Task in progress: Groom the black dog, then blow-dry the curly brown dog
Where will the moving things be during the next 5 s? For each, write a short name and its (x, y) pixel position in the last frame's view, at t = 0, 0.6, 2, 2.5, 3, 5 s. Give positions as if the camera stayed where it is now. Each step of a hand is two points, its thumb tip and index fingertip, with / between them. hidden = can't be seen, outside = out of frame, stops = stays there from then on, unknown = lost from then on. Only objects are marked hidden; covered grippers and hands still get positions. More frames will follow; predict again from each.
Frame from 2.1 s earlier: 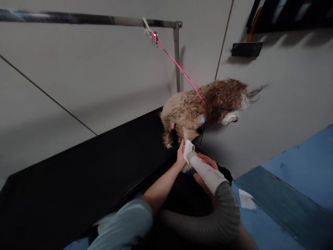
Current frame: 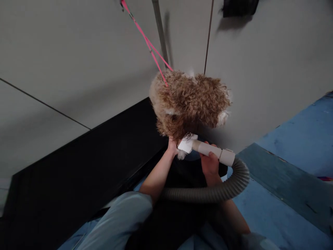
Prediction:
white blow-dryer brush nozzle with grey hose: (207, 149) (201, 150) (209, 160) (209, 156) (206, 153) (174, 156)
curly brown dog: (182, 103) (182, 96) (187, 95) (188, 94) (185, 93) hidden
left hand: (174, 131)/(183, 128) (170, 143)/(180, 151) (184, 131)/(184, 132) (179, 125)/(178, 126) (183, 129)/(184, 130) unknown
right hand: (209, 152)/(212, 146) (203, 152)/(205, 146) (213, 165)/(216, 158) (213, 159)/(215, 153) (205, 158)/(210, 149) (169, 166)/(166, 158)

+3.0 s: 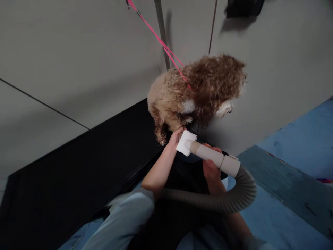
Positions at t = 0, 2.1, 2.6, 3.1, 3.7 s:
white blow-dryer brush nozzle with grey hose: (208, 153) (176, 157) (192, 147) (206, 158) (208, 143)
right hand: (207, 159)/(213, 150) (171, 167)/(168, 159) (183, 151)/(187, 141) (206, 161)/(210, 154) (210, 145)/(213, 142)

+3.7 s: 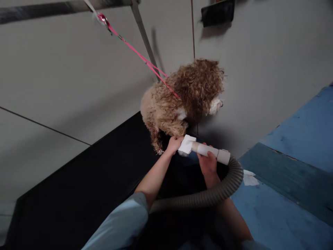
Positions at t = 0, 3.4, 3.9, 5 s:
white blow-dryer brush nozzle with grey hose: (204, 150) (198, 158) (208, 168) (209, 167)
curly brown dog: (178, 101) hidden (176, 102) (178, 109)
right hand: (207, 152)/(210, 148) (201, 157)/(202, 152) (211, 172)/(213, 163) (210, 170)/(215, 162)

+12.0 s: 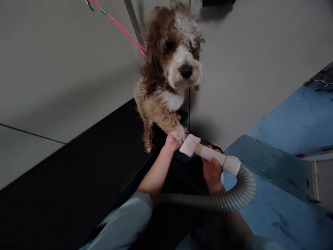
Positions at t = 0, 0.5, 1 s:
white blow-dryer brush nozzle with grey hose: (211, 154) (206, 154) (203, 157)
curly brown dog: (164, 87) (155, 82) (149, 83)
left hand: (180, 130)/(183, 127) (172, 129)/(176, 130) (172, 132)/(174, 132)
right hand: (211, 157)/(215, 151) (206, 159)/(210, 150) (200, 164)/(207, 152)

